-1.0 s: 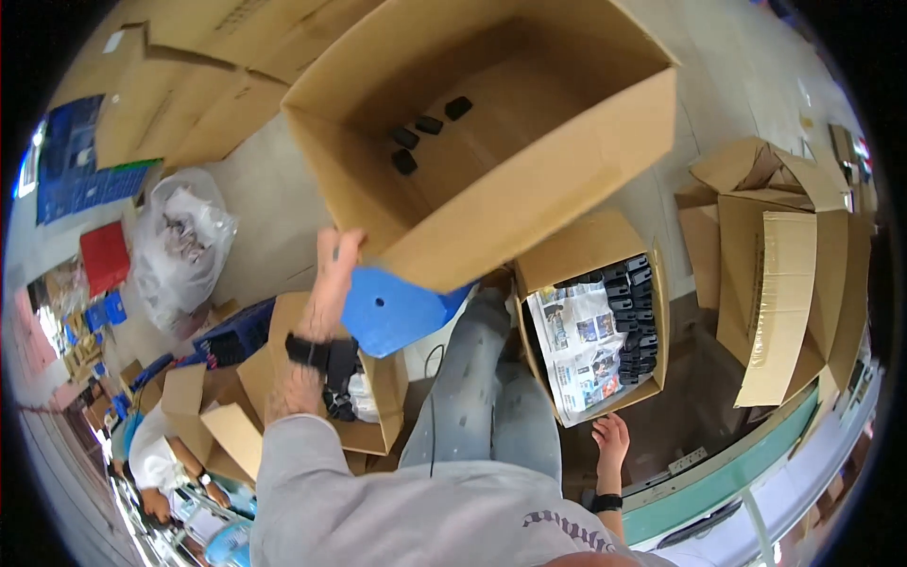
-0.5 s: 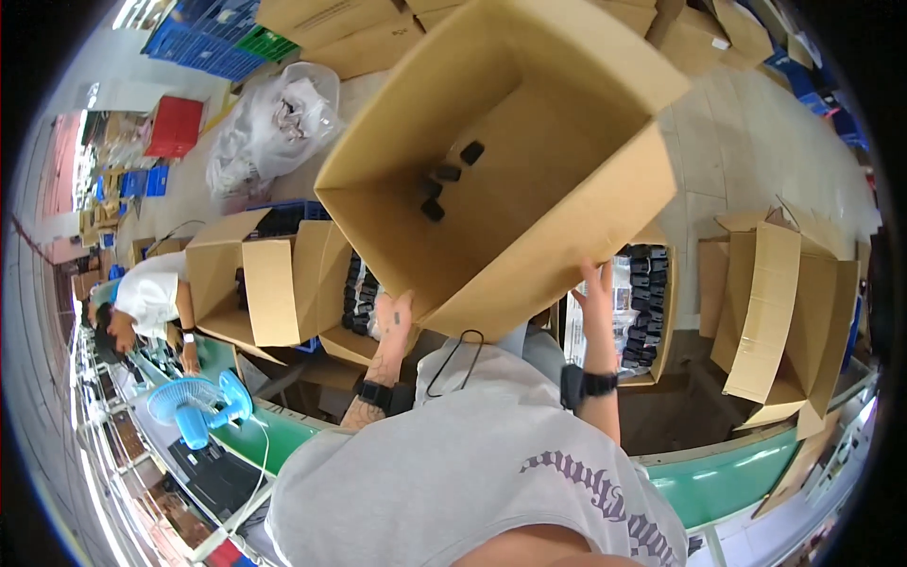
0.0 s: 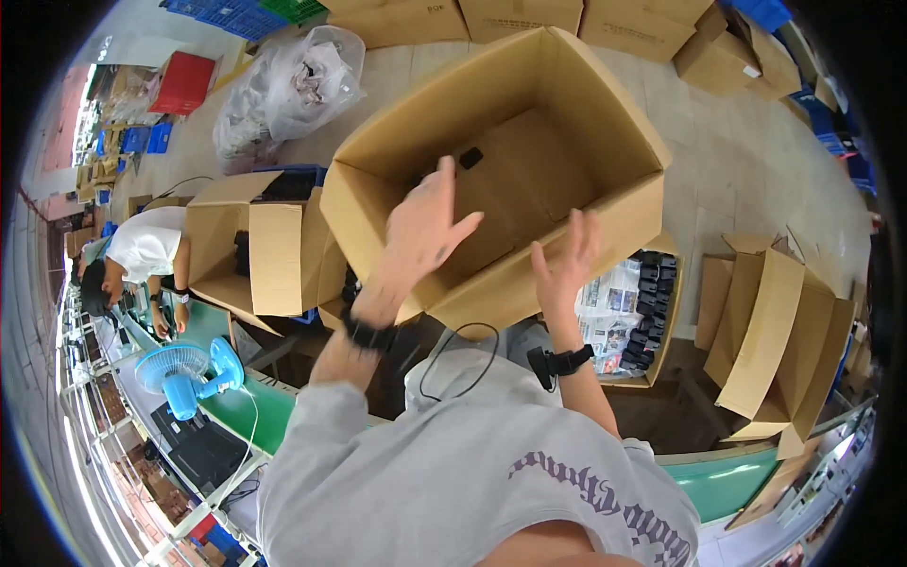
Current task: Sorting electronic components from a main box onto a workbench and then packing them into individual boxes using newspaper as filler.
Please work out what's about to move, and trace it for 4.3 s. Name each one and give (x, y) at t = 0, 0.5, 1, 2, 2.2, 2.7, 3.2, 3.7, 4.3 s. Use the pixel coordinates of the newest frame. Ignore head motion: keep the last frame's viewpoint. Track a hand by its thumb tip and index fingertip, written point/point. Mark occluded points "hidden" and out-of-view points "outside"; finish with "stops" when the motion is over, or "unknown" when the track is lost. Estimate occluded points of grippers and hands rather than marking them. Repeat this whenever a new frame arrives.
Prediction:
small black and gray device: (471, 157) (471, 157) (471, 157) (594, 221) (694, 326) (583, 276) (575, 250) (579, 244) (585, 252)
small black and gray device: (515, 139) (456, 181) (476, 188) (472, 195) (443, 183) (489, 246) (488, 244) (553, 237) (580, 259)
pair of small black and gray devices: (492, 149) (433, 196) (451, 192) (453, 191) (457, 192) (470, 195) (495, 200) (561, 190) (581, 208)
left hand: (480, 215)/(442, 161) (469, 189)/(438, 181) (478, 194)/(459, 181) (464, 204)/(459, 188) (443, 193)/(427, 184) (429, 240)/(417, 218) (407, 187)/(413, 183) (500, 180)/(483, 165) (528, 191)/(535, 172)
right hand: (536, 244)/(579, 215) (534, 268)/(540, 248) (491, 157)/(490, 152) (619, 207)/(576, 189) (708, 337)/(698, 296) (586, 269)/(582, 277) (574, 249)/(575, 255) (588, 249)/(580, 253) (587, 259)/(595, 270)

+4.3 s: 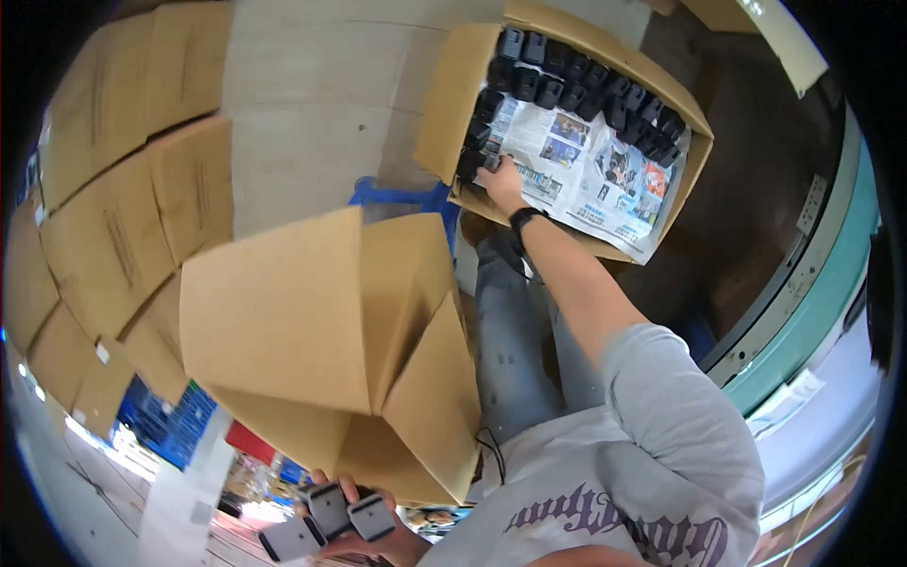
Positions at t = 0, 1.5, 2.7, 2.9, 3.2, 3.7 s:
small black and gray device: (471, 166) hidden (453, 174) stops
small black and gray device: (371, 517) (555, 200) (496, 176) (493, 160) (490, 153) (480, 161)
pair of small black and gray devices: (310, 526) (511, 378) (496, 254) (489, 261) (499, 263) (481, 252)
left hand: (308, 554)/(293, 491) (488, 355)/(494, 310) (482, 227)/(474, 219) (470, 244)/(480, 233) (483, 247)/(492, 237) (487, 243)/(462, 230)
right hand: (480, 168)/(502, 153) (559, 181)/(562, 173) (494, 179)/(498, 159) (481, 175)/(492, 151) (487, 162)/(504, 143) (479, 215)/(483, 225)

